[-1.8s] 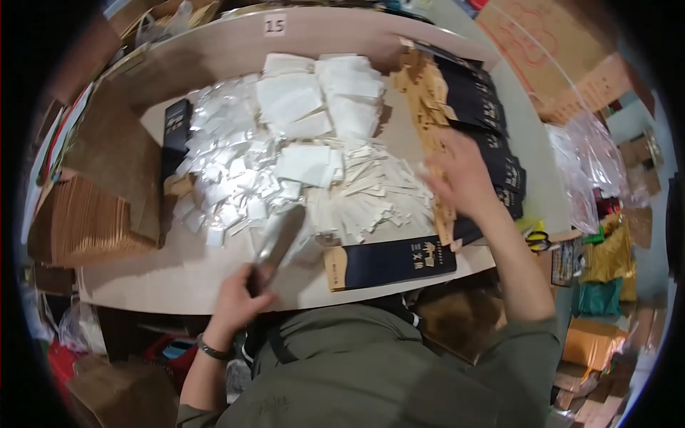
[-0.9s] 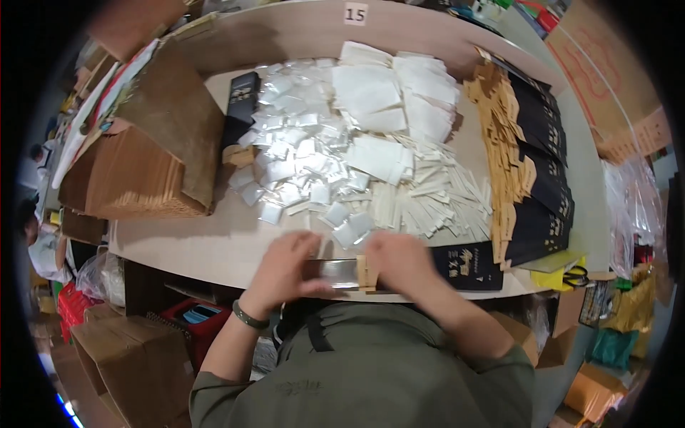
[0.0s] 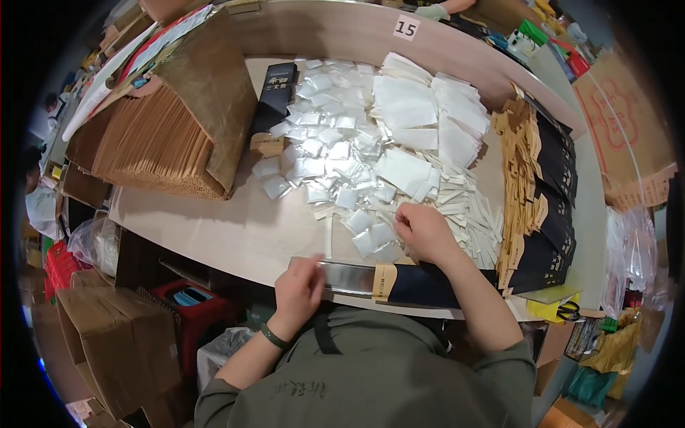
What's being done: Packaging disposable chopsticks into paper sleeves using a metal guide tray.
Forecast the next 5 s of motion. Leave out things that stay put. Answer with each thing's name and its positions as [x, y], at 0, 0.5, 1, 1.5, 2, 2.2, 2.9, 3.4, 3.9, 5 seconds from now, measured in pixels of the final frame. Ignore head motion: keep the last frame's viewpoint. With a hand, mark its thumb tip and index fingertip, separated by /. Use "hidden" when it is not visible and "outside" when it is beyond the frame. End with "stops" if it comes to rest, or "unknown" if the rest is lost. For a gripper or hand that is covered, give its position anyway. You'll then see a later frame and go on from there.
metal guide tray: [345, 278] [345, 278] [345, 278] [345, 278] [345, 278] [345, 278] [345, 278] [345, 278] [362, 231] [337, 273]
navy paper sleeve: [433, 286] [433, 286] [433, 286] [433, 286] [433, 286] [433, 286] [437, 286] [431, 286] [544, 242] hidden
pair of wooden chopsticks: hidden hidden hidden [161, 166] [280, 212] [294, 209] [324, 256] [357, 268] hidden hidden
small clear plastic packet: [319, 267] [343, 275] [343, 275] [343, 275] [343, 275] hidden hidden hidden hidden hidden
white napkin with wrapped toothpick: hidden hidden [398, 168] [394, 165] [348, 242] [334, 298] [336, 272] [345, 267] hidden hidden
left hand: [320, 275]/[320, 260] [207, 173]/[200, 160] [178, 145]/[176, 141] [176, 212]/[178, 206] [254, 259]/[258, 256] [274, 251]/[281, 255] [280, 263]/[276, 267] [327, 265]/[328, 254] [328, 270]/[319, 256] [344, 217]/[328, 197]
right hand: [395, 228]/[402, 224] [390, 230]/[402, 227] [413, 187]/[413, 185] [407, 176]/[407, 176] [353, 276]/[357, 271] [353, 277]/[355, 273] [361, 289]/[369, 269] [371, 295]/[375, 275] [481, 227]/[488, 232] [379, 242]/[390, 240]

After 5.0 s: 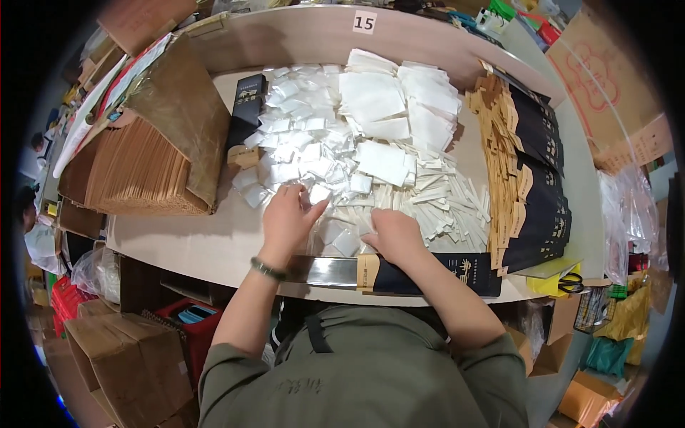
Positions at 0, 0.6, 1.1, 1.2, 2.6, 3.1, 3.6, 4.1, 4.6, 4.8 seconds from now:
metal guide tray: [326, 272] [326, 272] [326, 272] [326, 272] [326, 272] [326, 272] [337, 231] [367, 251] [336, 282] [329, 275]
navy paper sleeve: [426, 274] [426, 274] [426, 274] [426, 274] [419, 275] [418, 269] [510, 209] hidden hidden hidden
small clear plastic packet: [318, 195] [311, 257] [321, 272] [321, 272] hidden hidden hidden hidden hidden hidden
white napkin with wrapped toothpick: hidden [386, 161] [358, 185] [330, 218] hidden hidden hidden hidden hidden hidden
left hand: [325, 217]/[308, 199] [308, 259]/[308, 245] [159, 172]/[162, 165] [157, 169]/[162, 162] [327, 263]/[323, 254] [352, 276]/[351, 249] [311, 272]/[303, 254] [341, 299]/[340, 275] [328, 300]/[327, 258] [281, 224]/[267, 198]
right hand: [363, 237]/[374, 234] [399, 181]/[402, 180] [373, 210]/[377, 207] [352, 241]/[356, 234] [357, 288]/[357, 267] [357, 287]/[352, 265] [438, 218]/[453, 221] [389, 279]/[401, 266] [365, 271]/[371, 270] [426, 208]/[424, 198]

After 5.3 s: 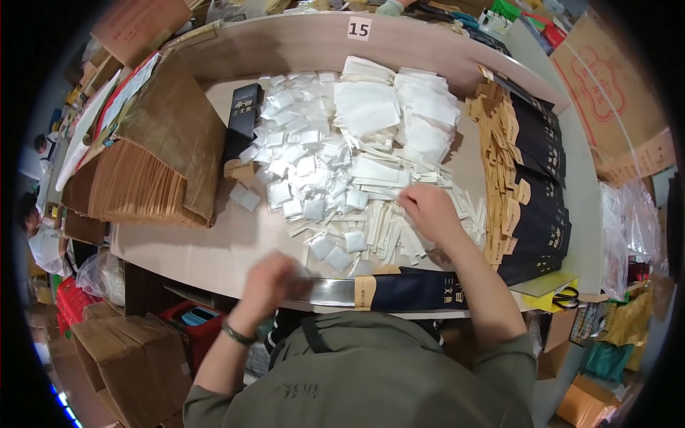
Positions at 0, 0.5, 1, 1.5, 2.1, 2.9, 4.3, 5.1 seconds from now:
metal guide tray: [327, 291] [327, 291] [327, 291] [327, 291] [327, 291] [421, 308] [300, 283] [300, 283]
navy paper sleeve: hidden hidden hidden hidden hidden [439, 286] [411, 289] [411, 289]
pair of wooden chopsticks: hidden hidden hidden [302, 288] [338, 282] hidden hidden hidden
small clear plastic packet: [298, 280] [312, 292] hidden hidden hidden hidden hidden hidden
white napkin with wrapped toothpick: [380, 171] [373, 144] [319, 288] [322, 289] [329, 281] hidden hidden hidden
white napkin with wrapped toothpick: hidden hidden hidden hidden hidden hidden [378, 172] [310, 284]
left hand: [284, 271]/[288, 265] [201, 229]/[193, 217] [161, 184]/[162, 179] [250, 292]/[251, 292] [318, 279]/[318, 272] [369, 337]/[381, 304] [294, 279]/[296, 271] [160, 184]/[160, 175]
right hand: [403, 204]/[404, 202] [381, 169]/[381, 167] [335, 292]/[338, 290] [361, 308]/[364, 293] [359, 308]/[360, 288] [399, 312]/[402, 286] [396, 187]/[401, 184] [319, 289]/[327, 285]

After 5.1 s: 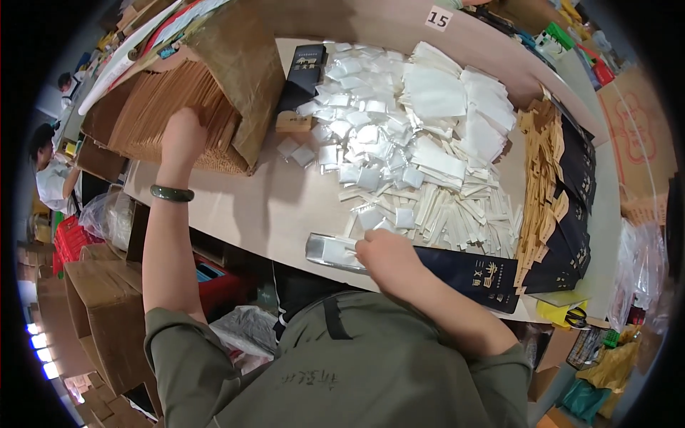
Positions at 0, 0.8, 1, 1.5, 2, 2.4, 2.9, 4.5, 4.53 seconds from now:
metal guide tray: [342, 254] [342, 254] [342, 254] [407, 224] [416, 242] [375, 264] [361, 252] stops
navy paper sleeve: [455, 274] [446, 276] [443, 275] [545, 235] hidden hidden hidden hidden hidden
navy paper sleeve: hidden hidden hidden [473, 276] [484, 281] [467, 275] [456, 271] stops
small clear plastic packet: hidden hidden hidden hidden hidden hidden [361, 174] [353, 256] [353, 256]
white napkin with wrapped toothpick: [346, 253] [356, 246] [359, 245] hidden hidden hidden hidden hidden hidden
left hand: [199, 122]/[200, 112] [346, 253]/[348, 245] [344, 240]/[342, 225] [356, 247]/[359, 220] [377, 287]/[379, 264] [348, 282]/[362, 241] [365, 187]/[357, 174] [178, 134]/[177, 125] [176, 140]/[175, 132]
right hand: [355, 259]/[363, 257] [377, 282]/[381, 261] [383, 278]/[389, 255] [478, 237]/[488, 239] [420, 277]/[432, 266] [406, 259]/[412, 262] [467, 219]/[473, 218] [420, 213]/[427, 210] [423, 212]/[430, 210]

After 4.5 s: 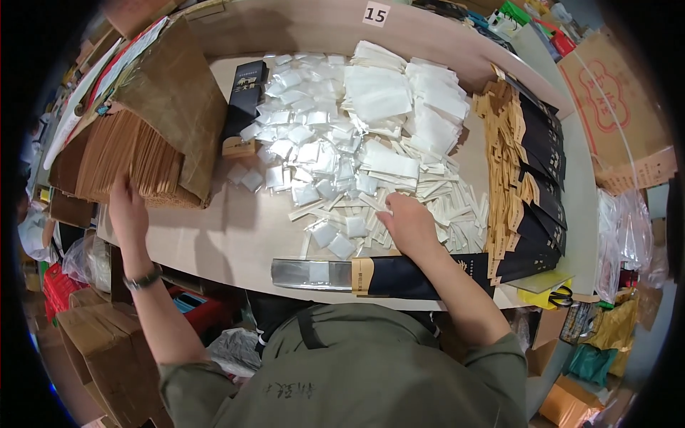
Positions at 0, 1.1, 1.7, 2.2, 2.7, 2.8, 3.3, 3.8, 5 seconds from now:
metal guide tray: [321, 274] [321, 274] [321, 274] [321, 274] [391, 270] [422, 314] [337, 281] [318, 266] [318, 266]
navy paper sleeve: hidden hidden hidden hidden [425, 287] [450, 281] [437, 276] [419, 280] [419, 280]
pair of wooden chopsticks: [132, 158] [274, 204] [328, 272] hidden hidden hidden hidden hidden hidden
small clear plastic packet: hidden hidden hidden hidden hidden hidden hidden [255, 177] [301, 267]
left hand: [134, 183]/[132, 176] [253, 253]/[258, 250] [292, 273]/[289, 269] [331, 281]/[329, 242] [361, 310]/[366, 284] [374, 322]/[388, 294] [311, 298]/[320, 263] [263, 199]/[262, 181] [158, 161]/[155, 153]
right hand: [382, 217]/[389, 214] [338, 273]/[344, 267] [356, 298]/[360, 279] [362, 289]/[356, 261] [426, 292]/[428, 260] [390, 296]/[393, 270] [370, 273]/[378, 275] [394, 210]/[402, 208] [330, 273]/[337, 272]

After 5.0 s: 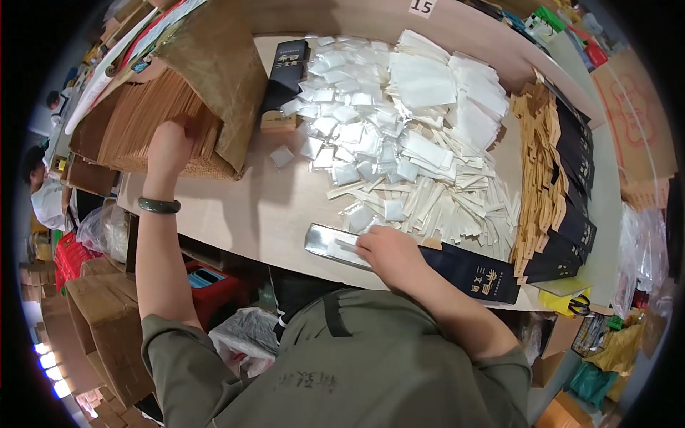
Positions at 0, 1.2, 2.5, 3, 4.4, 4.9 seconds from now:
metal guide tray: [345, 247] [345, 247] [415, 260] [374, 256] [355, 253] [355, 253]
navy paper sleeve: hidden hidden [480, 272] [473, 268] [453, 263] [453, 263]
white napkin with wrapped toothpick: hidden hidden hidden hidden [429, 148] [354, 250]
left hand: [190, 128]/[187, 120] [272, 236]/[271, 235] [372, 293]/[377, 273] [340, 279]/[347, 236] [344, 248]/[351, 240] [187, 120]/[183, 113]
right hand: [362, 255]/[369, 254] [395, 282]/[401, 265] [418, 272]/[433, 261] [412, 252]/[418, 257] [438, 159]/[440, 157] [374, 260]/[379, 256]

